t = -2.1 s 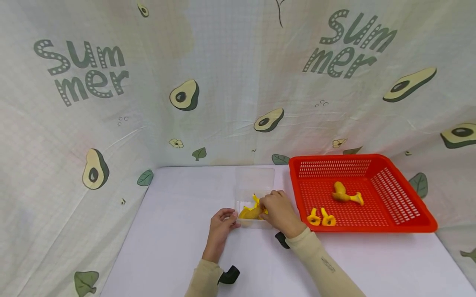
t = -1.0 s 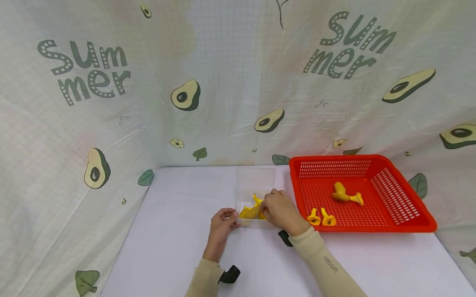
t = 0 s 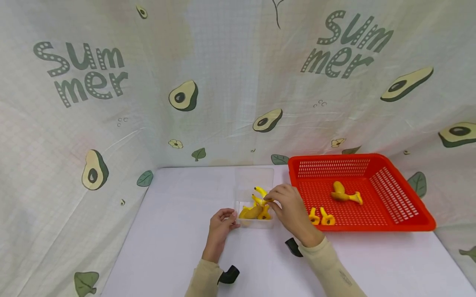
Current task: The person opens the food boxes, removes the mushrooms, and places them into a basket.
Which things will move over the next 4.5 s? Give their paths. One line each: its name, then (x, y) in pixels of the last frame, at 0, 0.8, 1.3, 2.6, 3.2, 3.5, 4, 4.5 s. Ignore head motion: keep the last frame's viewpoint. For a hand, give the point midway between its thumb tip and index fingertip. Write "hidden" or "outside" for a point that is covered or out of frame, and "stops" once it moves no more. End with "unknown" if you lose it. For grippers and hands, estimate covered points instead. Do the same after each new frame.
small yellow mushroom: (262, 193) (287, 196) (313, 195) (340, 214) stops
right hand: (268, 206) (295, 209) (320, 207) (298, 210) (271, 210) (267, 215) (260, 215) (259, 216)

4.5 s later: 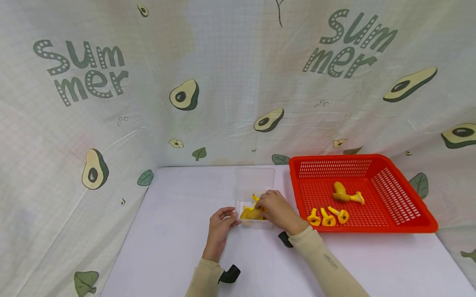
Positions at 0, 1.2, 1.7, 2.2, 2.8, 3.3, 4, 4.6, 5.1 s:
large tan mushroom: (252, 214) (280, 197) (298, 199) (314, 197) (324, 197) (332, 198) stops
right hand: (259, 216) (295, 201) (313, 205) (329, 205) (340, 206) (345, 205) (283, 211) (263, 217) (262, 219)

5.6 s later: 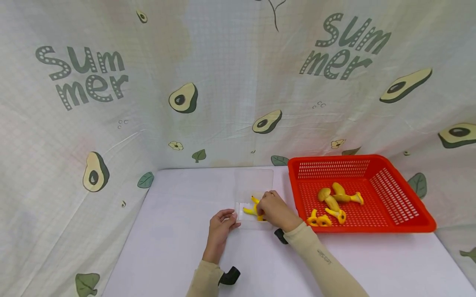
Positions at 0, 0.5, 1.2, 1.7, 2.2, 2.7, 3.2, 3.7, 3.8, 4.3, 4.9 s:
small yellow mushroom: (261, 217) (268, 210) (281, 198) (301, 196) (324, 194) (330, 203) (324, 203) (318, 204) stops
right hand: (261, 220) (262, 217) (286, 212) (308, 211) (329, 208) (338, 208) (307, 213) (274, 213) (269, 213) (258, 215) (254, 216)

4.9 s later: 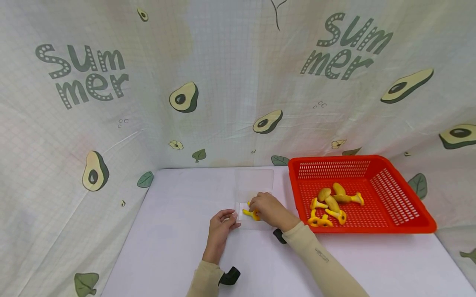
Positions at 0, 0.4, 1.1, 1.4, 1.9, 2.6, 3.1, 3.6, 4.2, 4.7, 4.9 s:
small yellow mushroom: (252, 214) (252, 214) (252, 210) (263, 201) (293, 199) (324, 196) (316, 202) (303, 186) stops
small yellow mushroom: (249, 203) (252, 205) (255, 207) (256, 207) (259, 206) (259, 206) (259, 206) (259, 206) (257, 206) stops
right hand: (254, 216) (255, 217) (257, 216) (270, 210) (302, 210) (335, 209) (327, 207) (287, 210) (259, 209) stops

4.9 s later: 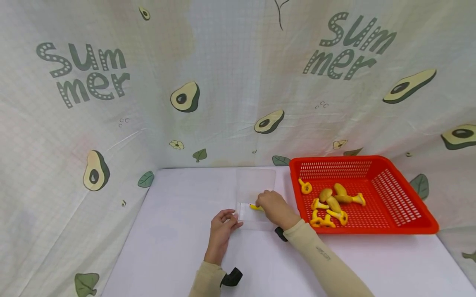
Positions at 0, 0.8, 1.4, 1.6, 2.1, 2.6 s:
small yellow mushroom: (256, 207) (258, 206) (263, 199) (273, 198) (304, 195) (317, 198)
right hand: (260, 212) (259, 214) (263, 212) (275, 212) (309, 210) (323, 211)

